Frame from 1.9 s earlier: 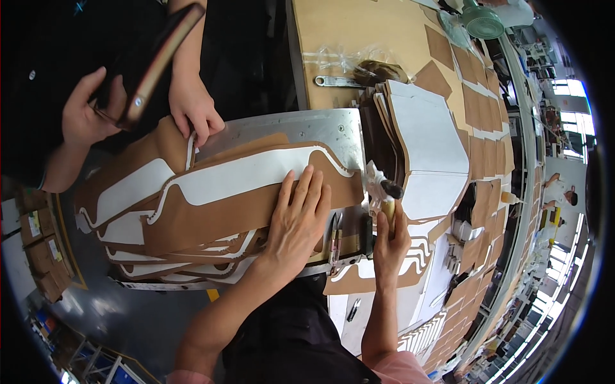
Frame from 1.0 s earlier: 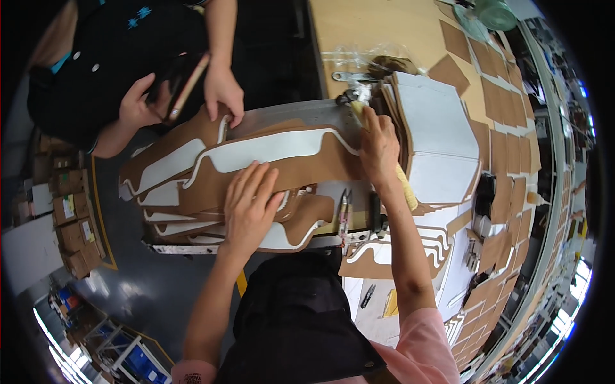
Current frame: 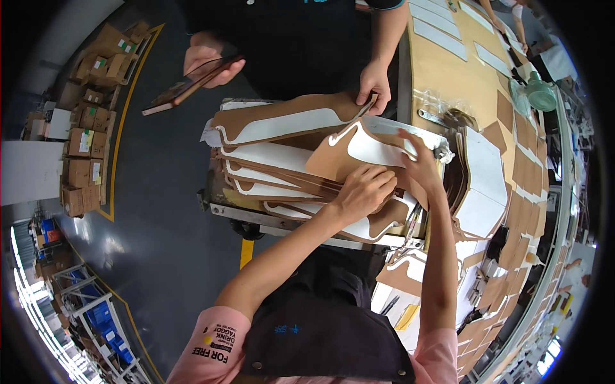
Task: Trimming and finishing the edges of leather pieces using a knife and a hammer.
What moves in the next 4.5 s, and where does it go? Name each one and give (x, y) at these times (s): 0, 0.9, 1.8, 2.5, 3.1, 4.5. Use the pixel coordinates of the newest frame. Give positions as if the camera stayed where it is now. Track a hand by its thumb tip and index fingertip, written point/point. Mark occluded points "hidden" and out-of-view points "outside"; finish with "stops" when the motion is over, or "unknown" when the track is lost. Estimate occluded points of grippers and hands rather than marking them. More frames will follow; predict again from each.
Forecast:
brown leather piece with white backing: (360, 158) (402, 235) (465, 272) (498, 188) (482, 193) (481, 196)
brown leather piece with white backing: (283, 118) (283, 118) (283, 118) (283, 118) (283, 118) (303, 137)
silver thread snips with pink and yellow grip: (413, 223) (413, 223) (413, 223) (413, 223) (413, 223) (396, 233)
left hand: (386, 190)/(394, 181) (375, 186)/(379, 172) (450, 259)/(451, 244) (533, 127)/(526, 105) (335, 238)/(336, 235) (362, 170)/(363, 161)
right hand: (405, 156)/(401, 134) (436, 259)/(439, 247) (460, 263)/(455, 253) (497, 227)/(493, 224) (478, 237)/(479, 236) (387, 244)/(389, 237)

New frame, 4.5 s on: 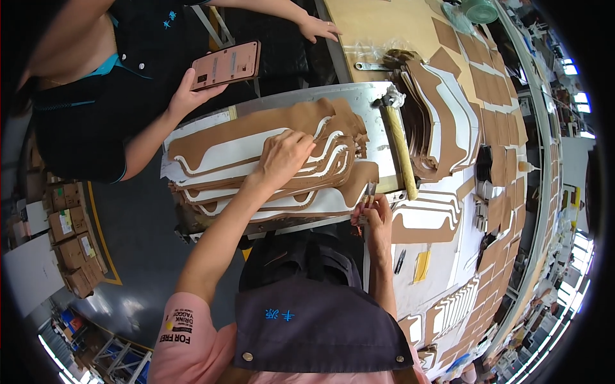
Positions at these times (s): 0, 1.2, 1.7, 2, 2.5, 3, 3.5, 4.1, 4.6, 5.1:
brown leather piece with white backing: (245, 139) (291, 156) (292, 158) (294, 158) (315, 165) (327, 160) (315, 154) stops
silver thread snips with pink and yellow grip: (369, 197) (355, 208) (350, 205) (351, 204) (387, 204) (422, 185) (312, 210) (317, 213) (317, 214) (321, 217)
left hand: (311, 148)/(308, 139) (328, 179)/(336, 188) (331, 184)/(339, 189) (332, 184)/(339, 193) (346, 194)/(354, 197) (242, 169)/(249, 167) (273, 191)/(284, 190) (291, 202)/(298, 201) (291, 203)/(300, 201) (300, 204)/(308, 206)
right hand: (365, 210)/(365, 202) (350, 216)/(359, 202) (344, 211)/(354, 205) (346, 211)/(355, 205) (374, 201)/(374, 203) (411, 187)/(412, 185) (311, 218)/(319, 204) (314, 224)/(323, 211) (315, 224)/(322, 213) (318, 228)/(328, 216)

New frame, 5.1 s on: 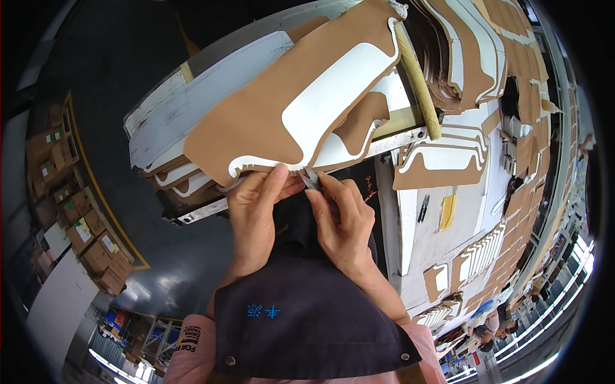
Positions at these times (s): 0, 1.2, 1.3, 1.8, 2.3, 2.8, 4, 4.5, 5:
hammer with yellow handle and wrapped head: (415, 72) (415, 72) (415, 72) (415, 72) (415, 72) (415, 72) (412, 47) (406, 53) (410, 61)
brown leather piece with white backing: (303, 96) (313, 100) (313, 100) (305, 88) (264, 87) (300, 85) (318, 67) stops
silver thread snips with pink and yellow grip: (310, 180) (321, 181) (321, 181) (373, 155) (389, 99) hidden (402, 116) stops
left hand: (278, 166)/(291, 166) (293, 172)/(311, 166) (295, 172)/(313, 164) (258, 162)/(274, 159) (202, 163)/(210, 159) (325, 212)/(331, 209) (377, 64)/(377, 46) stops
right hand: (311, 192)/(321, 175) (317, 191)/(333, 170) (319, 190)/(333, 168) (370, 164)/(379, 154) (388, 99)/(399, 95) (367, 47)/(369, 47) (411, 57)/(415, 24) (408, 59)/(411, 32) (409, 68)/(417, 38)

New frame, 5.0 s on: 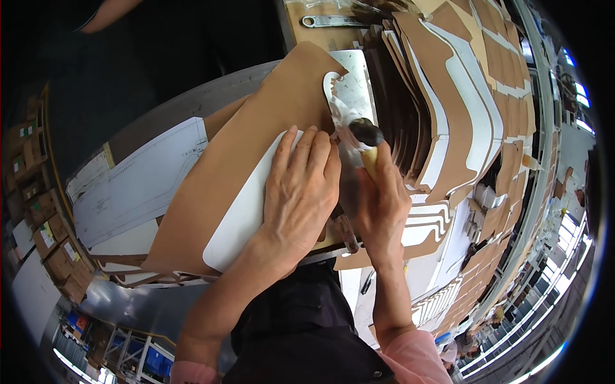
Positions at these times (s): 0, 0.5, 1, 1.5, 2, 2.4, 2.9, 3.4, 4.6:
hammer with yellow handle and wrapped head: (371, 161) (371, 170) (411, 203) (424, 228) (420, 191) (369, 146) (364, 114) (380, 107) (358, 109)
brown leather piece with white backing: (245, 163) (244, 165) (269, 166) (352, 167) (246, 178) (238, 178) (230, 180) (232, 178) hidden
left hand: (324, 170)/(329, 143) (319, 178)/(325, 149) (246, 130)/(224, 106) (138, 180)/(187, 67) (180, 225)/(186, 213) (281, 286)/(282, 277) (332, 170)/(328, 136) (332, 171)/(327, 136) unknown
right hand: (367, 172)/(390, 135) (363, 178)/(380, 141) (405, 210)/(419, 189) (416, 236)/(430, 216) (412, 197)/(425, 173) (368, 158)/(382, 127) (362, 134)/(373, 98) (369, 125)/(383, 89) (356, 131)/(366, 93)

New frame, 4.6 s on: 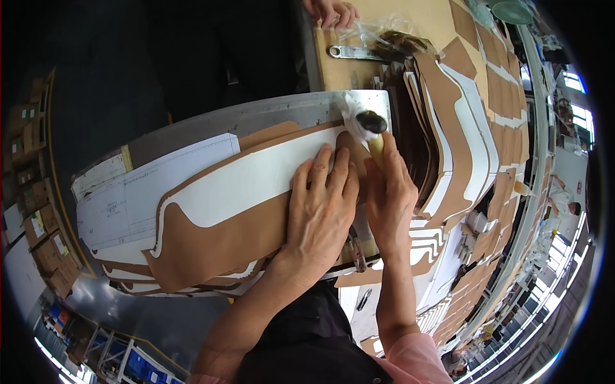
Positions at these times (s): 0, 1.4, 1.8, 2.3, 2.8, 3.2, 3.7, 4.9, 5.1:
hammer with yellow handle and wrapped head: (377, 146) (409, 203) (406, 230) (411, 199) (396, 170) (379, 170) (385, 211) (374, 210) (374, 210)
brown leather piece with white backing: hidden (251, 196) (263, 179) (264, 156) (265, 154) (265, 152) (217, 187) (467, 159) (431, 137)
right hand: (373, 165)/(385, 133) (400, 213)/(413, 189) (400, 236)/(414, 217) (397, 204)/(414, 185) (389, 171)/(402, 150) (368, 174)/(385, 157) (375, 177)/(387, 165) (470, 200)/(465, 196) (458, 183)/(453, 180)

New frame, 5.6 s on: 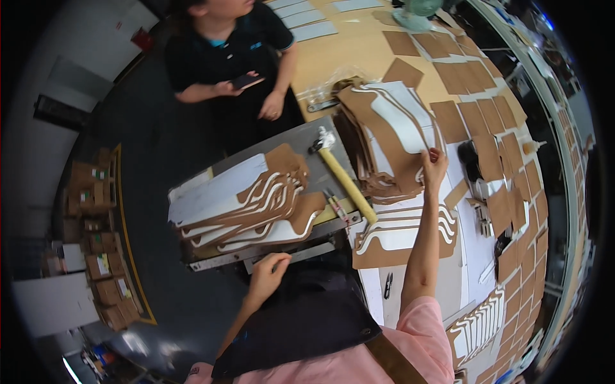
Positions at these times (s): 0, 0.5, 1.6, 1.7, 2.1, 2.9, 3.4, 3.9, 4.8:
silver thread snips with pink and yellow grip: (336, 205) (336, 205) (344, 300) (343, 307) (330, 314) (325, 188) stops
black thread snips: (388, 285) (388, 285) (388, 285) (388, 285) (388, 285) (393, 280) (402, 294) (367, 297) (356, 293)
left hand: (287, 260)/(288, 256) (288, 276)/(290, 269) (307, 305)/(317, 293) (310, 313)/(321, 299) (320, 319)/(327, 314) (334, 198)/(336, 199) (329, 213)/(333, 207) (308, 242)/(316, 240) (252, 208)/(249, 199)
right hand: (423, 150)/(431, 149) (352, 198)/(355, 186) (349, 298)/(346, 289) (347, 306)/(344, 296) (335, 310)/(331, 301) (388, 286)/(394, 284) (398, 296)/(397, 298) (364, 300)/(365, 297) (352, 299)/(356, 292)

